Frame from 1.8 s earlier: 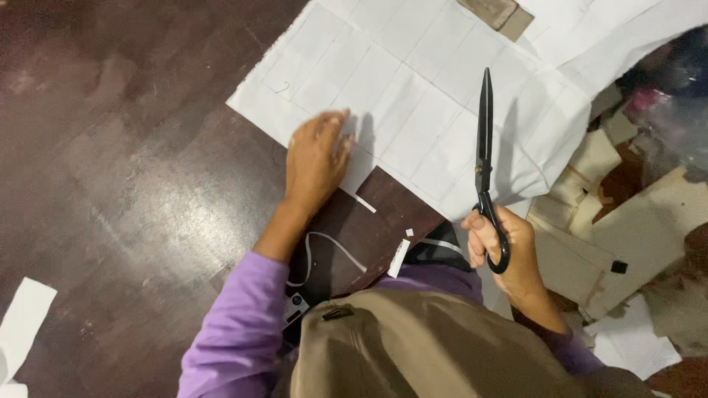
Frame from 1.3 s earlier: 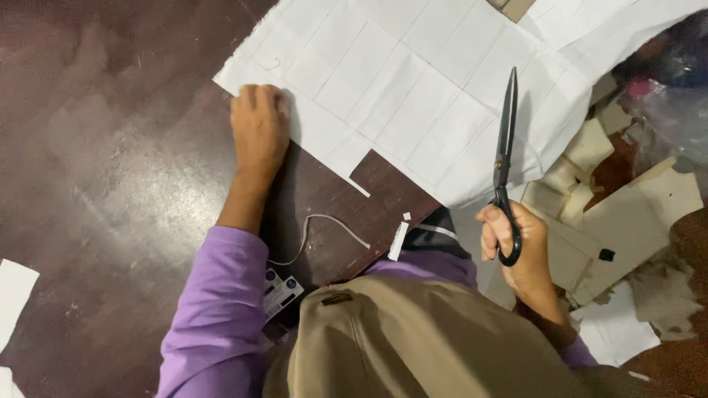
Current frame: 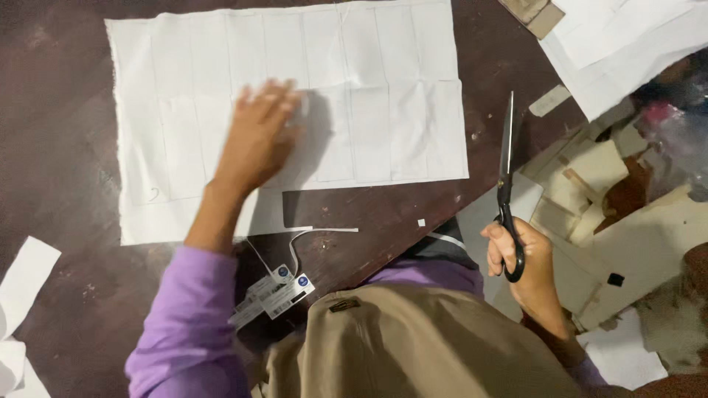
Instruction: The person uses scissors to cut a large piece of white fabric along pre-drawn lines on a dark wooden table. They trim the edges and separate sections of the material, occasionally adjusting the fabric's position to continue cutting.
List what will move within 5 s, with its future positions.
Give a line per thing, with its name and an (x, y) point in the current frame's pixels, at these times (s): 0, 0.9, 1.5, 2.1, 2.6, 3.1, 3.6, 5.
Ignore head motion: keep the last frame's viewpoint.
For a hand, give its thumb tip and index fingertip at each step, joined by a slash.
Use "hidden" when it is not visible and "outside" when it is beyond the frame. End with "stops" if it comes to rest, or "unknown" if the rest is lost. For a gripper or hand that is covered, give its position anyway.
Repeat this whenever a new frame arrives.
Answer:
black tailor scissors: (504, 190) (445, 242) (453, 230) (434, 222) (430, 221) (427, 221) (427, 220) (409, 192)
large white fabric with drawn lines: (288, 102) (291, 134) (281, 148) stops
left hand: (297, 127)/(297, 96) (355, 144)/(331, 110) (341, 156)/(322, 122) (339, 161)/(325, 130) stops
right hand: (493, 226)/(485, 234) (467, 284)/(457, 292) (474, 269)/(466, 282) (451, 256)/(445, 272) (444, 254)/(441, 272) (438, 255)/(441, 273) (433, 256)/(438, 271) (415, 222)/(418, 241)

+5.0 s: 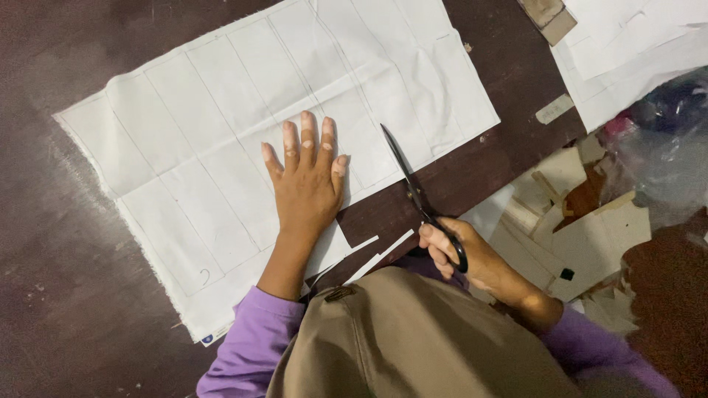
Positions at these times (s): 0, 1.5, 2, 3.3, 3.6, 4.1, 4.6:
black tailor scissors: (416, 193) (403, 166) (399, 159) (392, 143) (401, 193) (393, 170) (392, 171)
large white fabric with drawn lines: (274, 135) (274, 135) (274, 135) (274, 135) (287, 177) (283, 173) (283, 173)
left hand: (343, 157)/(328, 121) (344, 158)/(329, 122) (344, 158)/(329, 121) (345, 161)/(330, 123) (348, 199)/(335, 164) (353, 142)/(332, 103) (352, 142)/(332, 103)
right hand: (421, 225)/(422, 244) (407, 190)/(409, 213) (402, 183)/(406, 205) (394, 168)/(403, 190) (410, 213)/(414, 236) (404, 197)/(406, 220) (399, 196)/(404, 219)

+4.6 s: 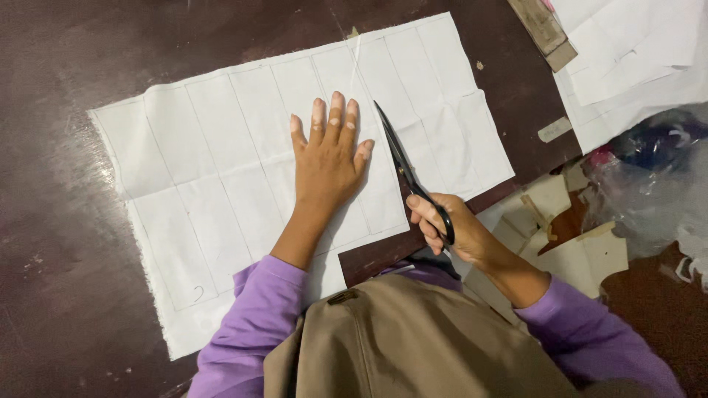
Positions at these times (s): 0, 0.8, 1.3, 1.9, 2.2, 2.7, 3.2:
black tailor scissors: (405, 172) (400, 165) (396, 153) (392, 146) (389, 141) (386, 134) (383, 127)
right hand: (411, 197)/(412, 220) (403, 190)/(406, 213) (402, 177)/(403, 202) (394, 169)/(399, 194) (392, 162)/(395, 188) (386, 157)/(393, 182) (383, 148)/(389, 175)

